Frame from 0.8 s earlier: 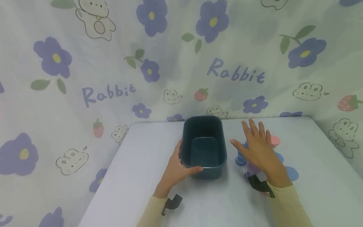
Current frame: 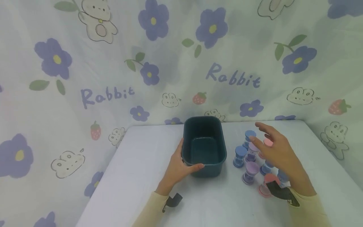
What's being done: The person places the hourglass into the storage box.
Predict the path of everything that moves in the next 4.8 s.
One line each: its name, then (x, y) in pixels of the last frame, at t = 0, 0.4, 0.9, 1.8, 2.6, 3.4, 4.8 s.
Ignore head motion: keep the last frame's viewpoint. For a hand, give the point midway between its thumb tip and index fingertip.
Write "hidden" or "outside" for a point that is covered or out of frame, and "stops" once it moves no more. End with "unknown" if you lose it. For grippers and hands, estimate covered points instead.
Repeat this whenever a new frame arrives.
blue hourglass: (282, 177) (282, 177) (282, 177) (282, 178) (287, 177) (293, 158) (254, 135)
right hand: (249, 131) (276, 141) (287, 164) (281, 181) (286, 177) (293, 154) (256, 129)

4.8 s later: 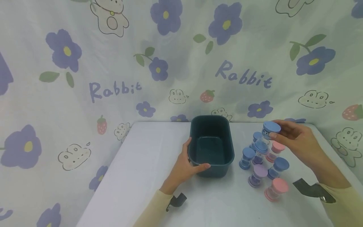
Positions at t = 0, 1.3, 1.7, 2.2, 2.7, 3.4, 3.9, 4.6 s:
blue hourglass: (267, 137) (226, 123) (214, 122) (205, 123) (202, 126) (202, 131) (202, 133) (202, 135)
right hand: (267, 131) (220, 116) (209, 114) (200, 117) (197, 121) (197, 127) (198, 129) (198, 131)

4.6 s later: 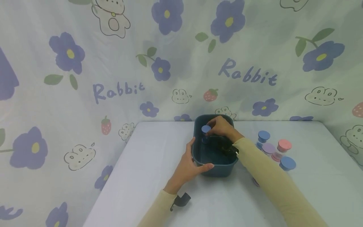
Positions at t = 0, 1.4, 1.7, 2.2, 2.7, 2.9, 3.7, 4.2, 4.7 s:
right hand: (201, 130) (207, 120) (225, 117) (275, 123) (295, 128) (293, 130) (283, 140) (279, 144) (279, 146)

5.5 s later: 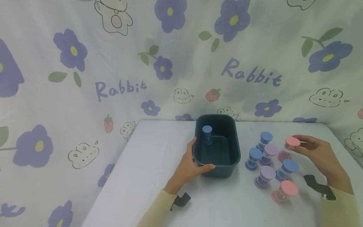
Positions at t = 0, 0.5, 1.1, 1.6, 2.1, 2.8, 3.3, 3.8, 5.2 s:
pink hourglass: (289, 149) (295, 145) (297, 137) (285, 131) (264, 127) (232, 125) (218, 127) (212, 129) (205, 140)
right hand: (287, 143) (293, 139) (297, 129) (285, 124) (263, 119) (228, 116) (212, 118) (205, 122) (199, 135)

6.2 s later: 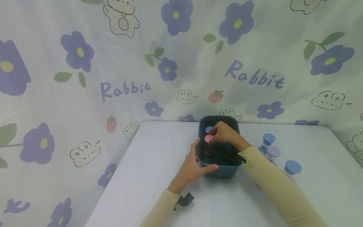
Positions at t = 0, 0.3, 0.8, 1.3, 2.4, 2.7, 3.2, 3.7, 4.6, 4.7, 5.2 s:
blue hourglass: (292, 169) (292, 169) (292, 169) (292, 169) (292, 169) (292, 169) (292, 169) (291, 171) (293, 167) (292, 164) (296, 149)
right hand: (203, 139) (203, 141) (203, 142) (211, 127) (282, 140) (282, 148) (281, 159) (283, 167) (286, 163) (286, 159) (290, 142)

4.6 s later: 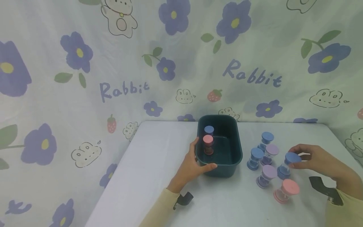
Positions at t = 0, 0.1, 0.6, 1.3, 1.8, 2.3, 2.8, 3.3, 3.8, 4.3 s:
blue hourglass: (289, 165) (289, 162) (291, 147) (288, 138) (274, 134) (256, 132) (239, 133) (227, 136) (218, 139) (212, 143)
right hand: (284, 161) (284, 157) (287, 140) (286, 130) (272, 125) (254, 122) (236, 123) (223, 127) (213, 132) (208, 138)

